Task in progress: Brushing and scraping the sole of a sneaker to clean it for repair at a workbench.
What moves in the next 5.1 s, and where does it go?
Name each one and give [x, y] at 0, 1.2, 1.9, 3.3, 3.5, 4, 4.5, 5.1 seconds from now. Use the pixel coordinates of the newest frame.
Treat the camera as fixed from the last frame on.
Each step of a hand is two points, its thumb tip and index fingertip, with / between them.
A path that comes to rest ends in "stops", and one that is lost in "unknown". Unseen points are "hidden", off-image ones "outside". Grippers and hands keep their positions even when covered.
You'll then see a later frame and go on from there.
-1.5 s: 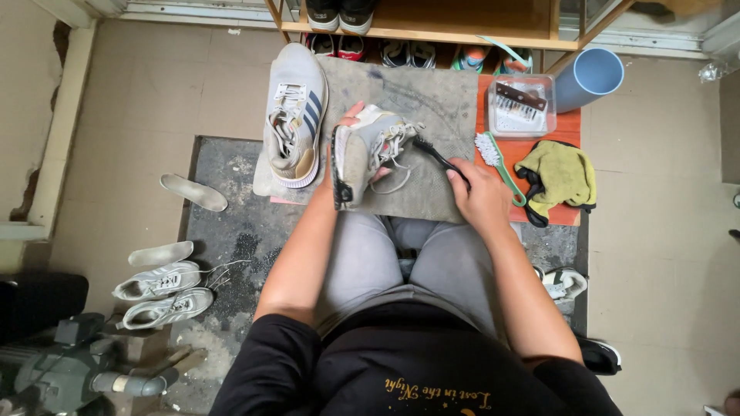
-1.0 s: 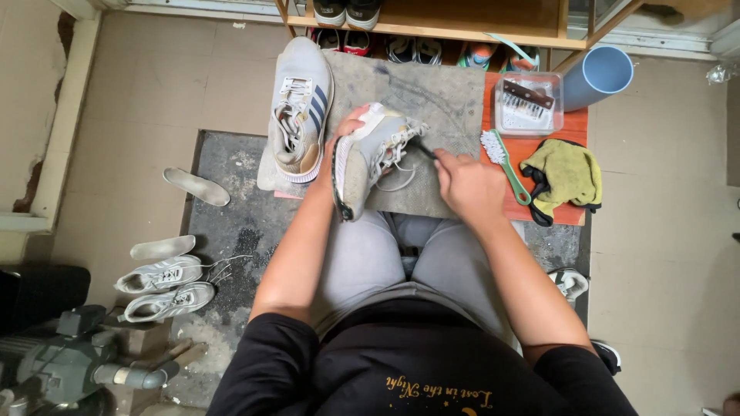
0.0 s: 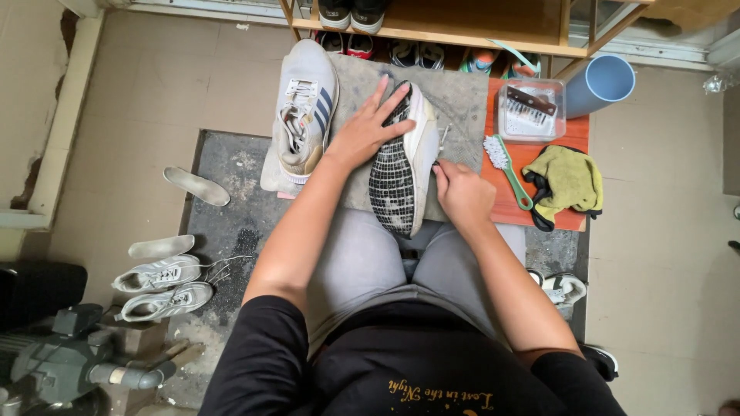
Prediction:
grey-white sneaker with black tread: [405, 159] [411, 125] [406, 123] [404, 127] [399, 125] stops
slim black brush: [437, 165] [445, 168] [454, 148] [537, 131] [540, 123] [463, 131] [444, 148] [434, 147]
left hand: [389, 129]/[408, 127] [419, 132]/[446, 92] [424, 145]/[446, 84] [438, 138]/[420, 70] [436, 138]/[419, 69] [426, 135]/[422, 72] [425, 156]/[424, 71] [419, 158]/[418, 68]
right hand: [437, 168]/[438, 165] [454, 182]/[456, 174] [459, 157]/[461, 152] [547, 133]/[552, 140] [559, 128]/[563, 131] [476, 133]/[479, 135] [444, 144]/[462, 155] [440, 149]/[457, 158]

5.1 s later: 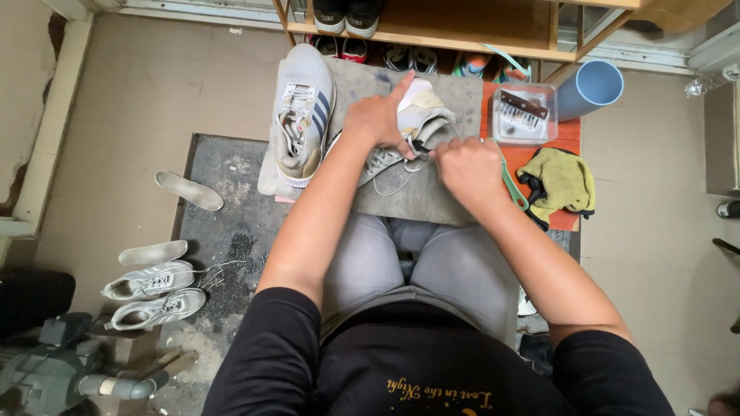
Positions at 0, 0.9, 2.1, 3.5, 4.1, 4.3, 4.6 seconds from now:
slim black brush: [429, 150] [428, 142] [425, 158] [458, 131] [462, 131] [438, 153] [434, 159]
right hand: [435, 152]/[452, 161] [431, 141]/[456, 133] [428, 159]/[444, 164] [467, 137]/[480, 147] [469, 134]/[487, 150] [448, 152]/[466, 165] [441, 161]/[457, 173]

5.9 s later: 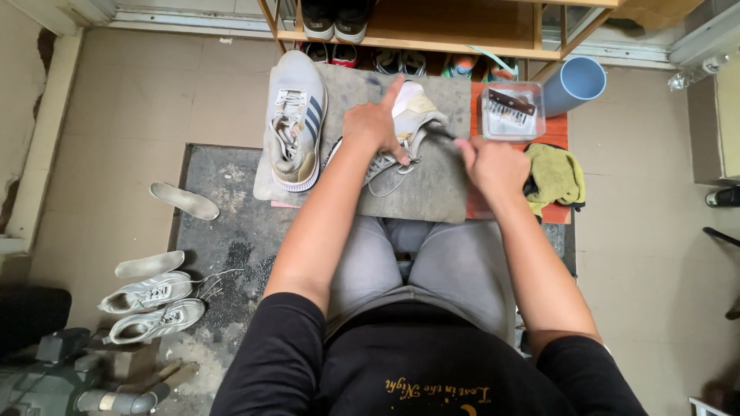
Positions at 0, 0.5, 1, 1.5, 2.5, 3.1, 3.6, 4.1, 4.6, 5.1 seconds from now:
grey-white sneaker with black tread: [387, 135] [390, 135] [389, 136] [390, 135] [387, 134] [390, 135] [390, 134] [390, 135] [385, 139] [413, 96]
slim black brush: [449, 136] [429, 158] [455, 132] [436, 153] [447, 136] [455, 138] [447, 134] [485, 130] [432, 105] [436, 116]
left hand: [409, 165]/[399, 76] [409, 167]/[399, 84] [410, 165]/[399, 85] [409, 165]/[399, 77] [410, 160]/[392, 73] [413, 162]/[393, 81] [414, 162]/[393, 82] [411, 161]/[392, 83] [391, 183]/[376, 109] [435, 121]/[426, 28]
right hand: [457, 141]/[473, 154] [436, 161]/[449, 173] [465, 139]/[476, 149] [443, 154]/[455, 165] [466, 156]/[463, 151] [473, 156]/[467, 146] [462, 150]/[457, 149] [493, 150]/[495, 143] [439, 120]/[445, 122] [429, 136]/[428, 156]

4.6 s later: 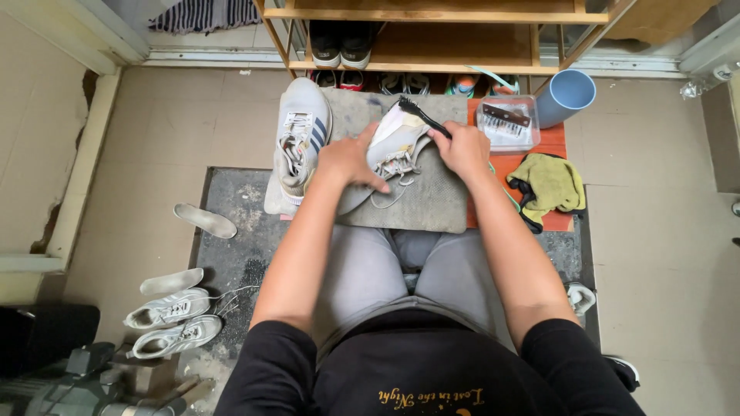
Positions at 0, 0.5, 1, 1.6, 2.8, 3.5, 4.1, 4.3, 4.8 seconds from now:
grey-white sneaker with black tread: [382, 153] [397, 111] [414, 101] [426, 104] hidden [444, 121] [427, 117] stops
slim black brush: [428, 120] [432, 130] [451, 136] [514, 142] [428, 146] [430, 160] [421, 165] [426, 164] [433, 165]
left hand: [388, 193]/[373, 125] [418, 132]/[404, 50] [425, 70]/[418, 34] [445, 83]/[452, 54] unknown
right hand: [435, 133]/[442, 135] [427, 149]/[426, 167] [446, 161]/[456, 153] [527, 156]/[534, 158] [436, 161]/[433, 150] [434, 175]/[430, 159] [430, 179]/[425, 158] [435, 179]/[431, 158] [439, 173]/[441, 171]

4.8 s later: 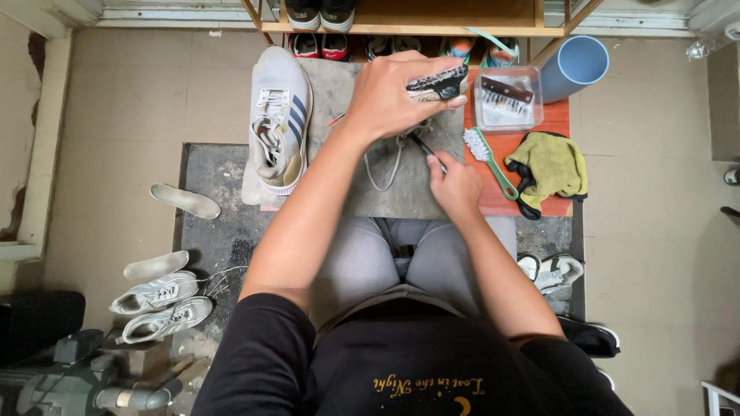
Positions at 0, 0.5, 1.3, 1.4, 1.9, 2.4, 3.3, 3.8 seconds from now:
right hand: [432, 159]/[434, 156] [432, 157]/[439, 177] [425, 157]/[434, 174] [428, 155]/[439, 175] [431, 152]/[442, 171] [431, 159]/[442, 183] [426, 146]/[429, 159] [433, 147]/[447, 167]

